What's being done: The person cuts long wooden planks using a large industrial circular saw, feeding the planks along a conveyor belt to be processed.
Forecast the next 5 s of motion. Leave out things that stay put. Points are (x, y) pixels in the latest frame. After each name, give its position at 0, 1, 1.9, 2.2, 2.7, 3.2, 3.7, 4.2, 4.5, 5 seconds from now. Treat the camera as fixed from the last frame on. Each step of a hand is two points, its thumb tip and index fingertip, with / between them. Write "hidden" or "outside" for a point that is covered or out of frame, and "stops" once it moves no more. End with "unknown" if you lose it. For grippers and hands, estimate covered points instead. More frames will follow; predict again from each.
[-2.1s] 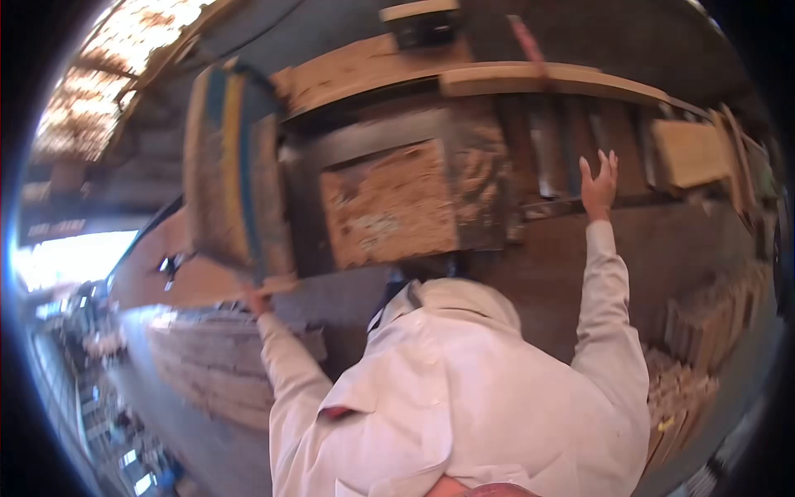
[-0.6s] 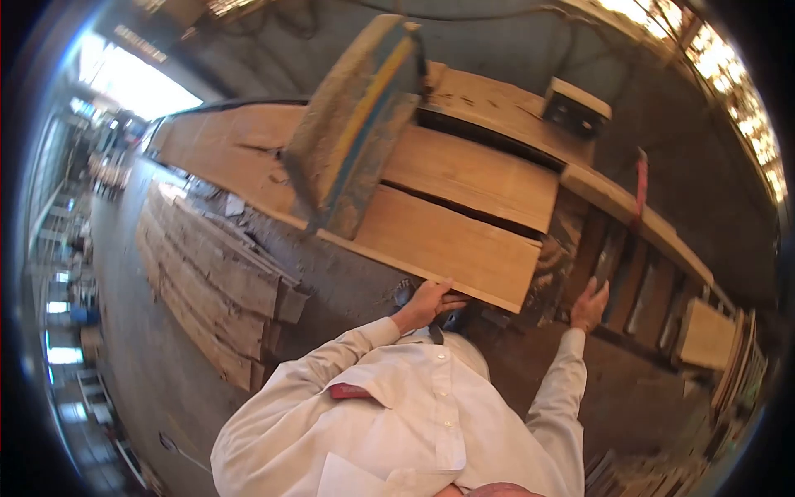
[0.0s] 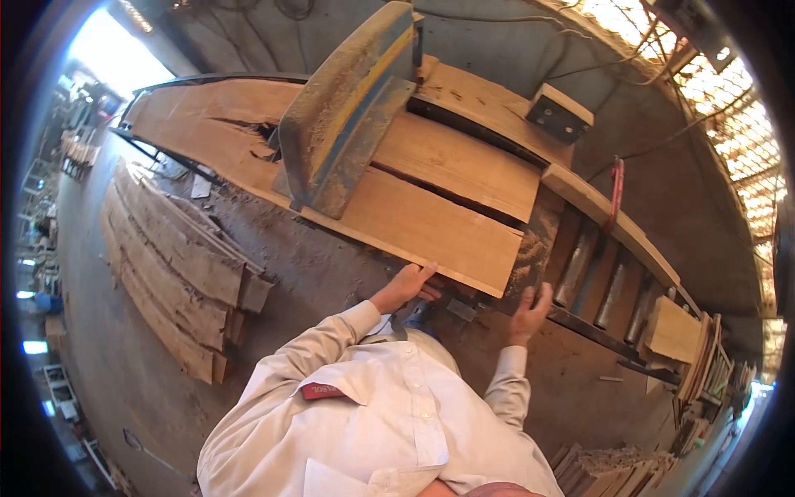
left hand: (435, 267)/(441, 278) (229, 189)/(236, 197) (234, 163)/(242, 177) (234, 163)/(241, 180) (234, 163)/(240, 179) (235, 163)/(239, 179) (234, 163)/(240, 179) (241, 163)/(244, 181) (234, 159)/(242, 172) (235, 163)/(242, 170)
right hand: (529, 289)/(545, 284) (507, 261)/(515, 264) (510, 262)/(520, 263) (510, 263)/(520, 263) (509, 263)/(518, 262) (509, 263)/(519, 263) (509, 263)/(519, 263) (510, 264)/(517, 264) (502, 260)/(514, 262) (501, 261)/(513, 266)

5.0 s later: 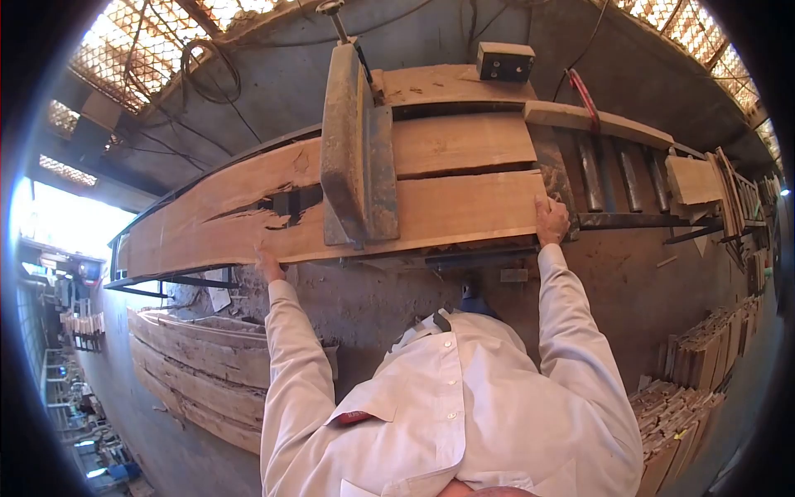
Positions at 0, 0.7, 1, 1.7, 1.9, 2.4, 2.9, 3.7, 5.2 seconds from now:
long split wooden plank with a knot hole: (273, 205) (267, 222) (265, 223) (251, 228) (258, 224) (238, 228) (263, 217) (263, 228) (250, 281)
short rectangular wooden board: hidden (463, 147) (470, 149) (599, 166) (662, 163) (699, 169) (703, 182) stops
left hand: (257, 243)/(265, 249) (263, 264)/(257, 256) (261, 261)/(261, 256) (261, 256)/(266, 258) (282, 238)/(282, 240) (300, 230)/(295, 229) (280, 256)/(292, 257) (278, 261)/(291, 264) (259, 310)/(270, 309)
right hand: (536, 198)/(547, 198) (494, 186)/(495, 183) (478, 156)/(477, 158) (633, 178)/(623, 177) (708, 174)/(698, 175) (678, 182)/(693, 188) (579, 213)/(578, 218) (545, 247)/(546, 235) (595, 376)/(590, 304)

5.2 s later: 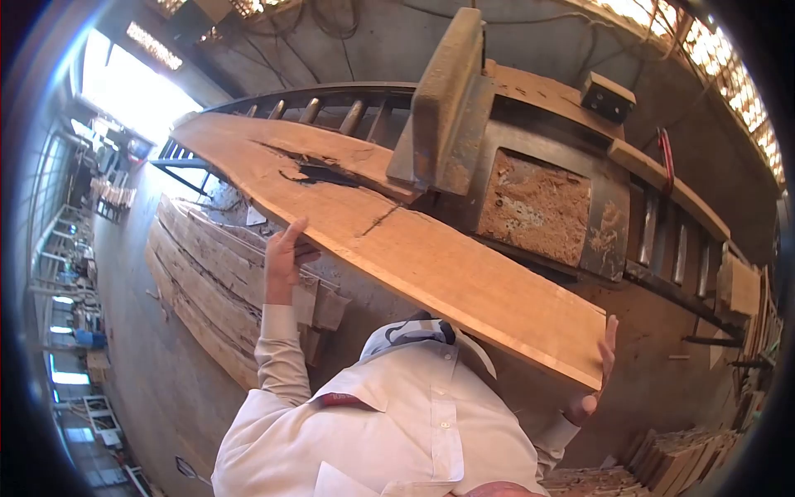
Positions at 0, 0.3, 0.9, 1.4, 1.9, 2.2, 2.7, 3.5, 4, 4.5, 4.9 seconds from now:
long split wooden plank with a knot hole: (311, 178) (343, 182) (317, 217) (310, 214) (302, 221) (297, 206) (294, 206) (288, 193) (280, 194) (293, 171) (268, 163)
small wood scrap: hidden hidden (401, 198) (401, 198) (401, 198) (401, 198) (401, 198) (363, 126) (173, 206) hidden hidden
left hand: (301, 218)/(311, 223) (292, 218)/(297, 224) (248, 169)/(265, 189) (209, 182)/(218, 186) (239, 148)/(237, 155) (182, 170)/(196, 176) (356, 203)/(385, 187) (334, 136)/(341, 139) (188, 211)/(188, 210) (311, 203)/(329, 206) (290, 212)/(318, 198)
right hand: (594, 405)/(612, 334) (564, 407)/(595, 358) (586, 451)/(604, 396) (554, 466)/(586, 410) (530, 473)/(568, 419) (540, 467)/(575, 411) (518, 481)/(562, 425) (518, 485)/(561, 427) (556, 468)/(572, 416) (618, 434)/(620, 394) (655, 400)/(674, 376)

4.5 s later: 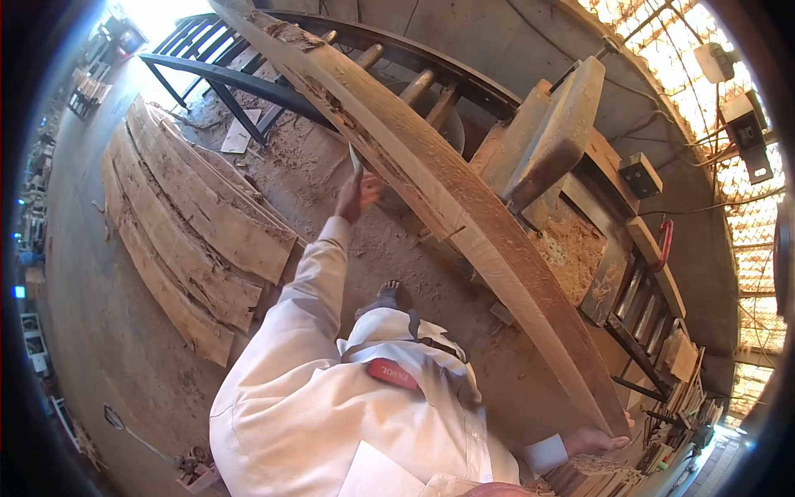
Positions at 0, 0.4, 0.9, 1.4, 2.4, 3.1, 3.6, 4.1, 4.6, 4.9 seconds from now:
long split wooden plank with a knot hole: (385, 130) (364, 108) (349, 163) (339, 166) (409, 186) (419, 139) (475, 124) (524, 148) (517, 166) (517, 167)
left hand: (360, 167)/(372, 175) (353, 176)/(387, 170) (300, 227)/(312, 230) (305, 237)/(309, 240) (423, 285)/(421, 292) (398, 215)/(396, 220) (420, 202)/(417, 202) (431, 201)/(424, 199) stops
right hand: (626, 441)/(622, 416) (657, 421)/(659, 409) (552, 375)/(543, 372) (527, 379)/(509, 369) (613, 345)/(596, 345) (606, 289)/(602, 293) (604, 297)/(613, 291) (608, 289)/(616, 283) stops

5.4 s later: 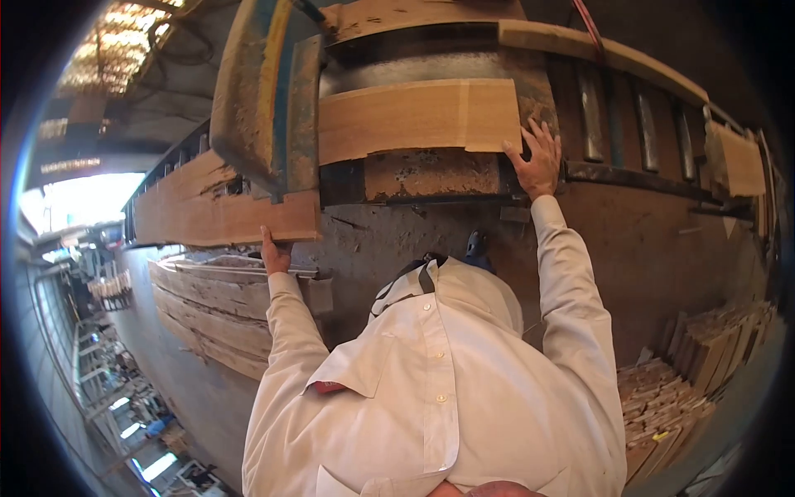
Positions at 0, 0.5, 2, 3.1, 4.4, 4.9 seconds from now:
long split wooden plank with a knot hole: (209, 199) (216, 207) (207, 207) (214, 210) (213, 196) (194, 208)
short wooden board with a notched edge: hidden hidden hidden hidden (434, 136) (567, 166)
left hand: (261, 227)/(271, 221) (262, 229)/(279, 229) (259, 230)/(277, 235) (260, 231)/(278, 237) (277, 233)/(281, 226) (257, 232)/(268, 229)
right hand: (506, 146)/(523, 128) (500, 146)/(514, 125) (501, 146)/(517, 125) (509, 141)/(524, 124) (460, 173)/(471, 152) (614, 187)/(598, 177)

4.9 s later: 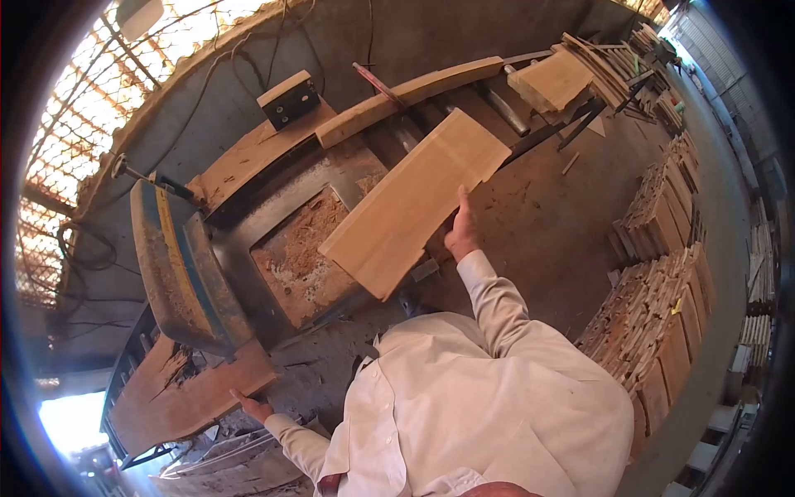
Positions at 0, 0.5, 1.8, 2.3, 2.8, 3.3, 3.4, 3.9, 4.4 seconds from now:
long split wooden plank with a knot hole: (168, 391) (166, 389) (163, 392) (162, 394) (171, 375) (177, 348) (171, 345) (176, 349) (188, 346)
short wooden board with a notched edge: (416, 203) (514, 119) (561, 65) stops
left hand: (230, 392)/(237, 387) (228, 393)/(237, 385) (225, 396)/(235, 390) (229, 391)/(244, 402) (248, 376)/(254, 370) (291, 306)/(298, 300) (299, 298)/(306, 292) (331, 274)/(340, 269) (340, 267)/(351, 263)
right hand: (463, 189)/(450, 191) (567, 98)/(551, 95) (377, 200)/(380, 183) (371, 199)/(378, 176) stops

